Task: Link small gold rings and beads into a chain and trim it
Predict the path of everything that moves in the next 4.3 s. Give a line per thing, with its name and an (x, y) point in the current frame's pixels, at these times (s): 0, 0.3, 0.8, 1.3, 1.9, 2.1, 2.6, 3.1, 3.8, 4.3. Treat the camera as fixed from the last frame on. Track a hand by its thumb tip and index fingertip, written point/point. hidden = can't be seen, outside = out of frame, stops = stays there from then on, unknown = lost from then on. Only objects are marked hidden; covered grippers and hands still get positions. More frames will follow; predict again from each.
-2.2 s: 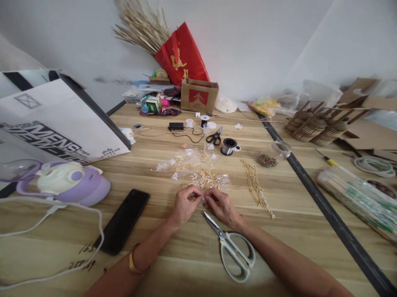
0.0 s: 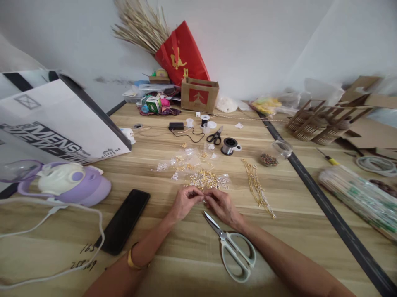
right hand: (207, 197)/(204, 200) (206, 197)/(205, 201) (207, 199)/(204, 202) (207, 204)/(201, 205) (207, 206)/(201, 204) (207, 206)/(201, 204) (207, 201)/(203, 202) (203, 198)/(204, 193) stops

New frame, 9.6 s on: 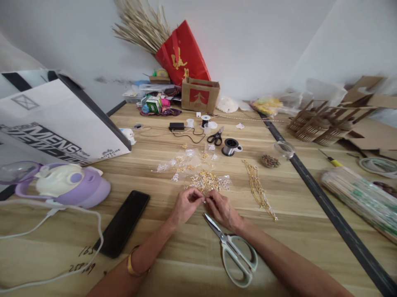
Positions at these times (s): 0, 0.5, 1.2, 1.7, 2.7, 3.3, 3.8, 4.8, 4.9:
right hand: (208, 200)/(205, 202) (208, 204)/(203, 204) (206, 210)/(199, 207) (208, 203)/(204, 204) (209, 201)/(205, 203) (208, 199)/(207, 202) (207, 205)/(205, 207) (206, 209)/(201, 206) (206, 209)/(201, 206)

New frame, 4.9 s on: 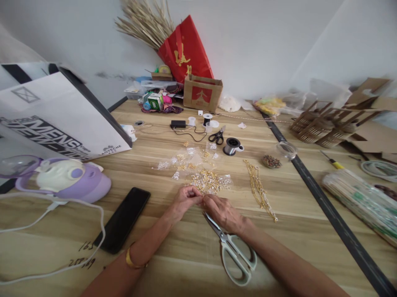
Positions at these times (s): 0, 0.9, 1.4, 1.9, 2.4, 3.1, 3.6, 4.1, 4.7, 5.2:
right hand: (207, 208)/(201, 205) (208, 206)/(202, 204) (209, 198)/(205, 196) (207, 198)/(205, 200) (208, 200)/(206, 202) (207, 200)/(206, 201) (207, 200)/(207, 203) (208, 195)/(208, 199) stops

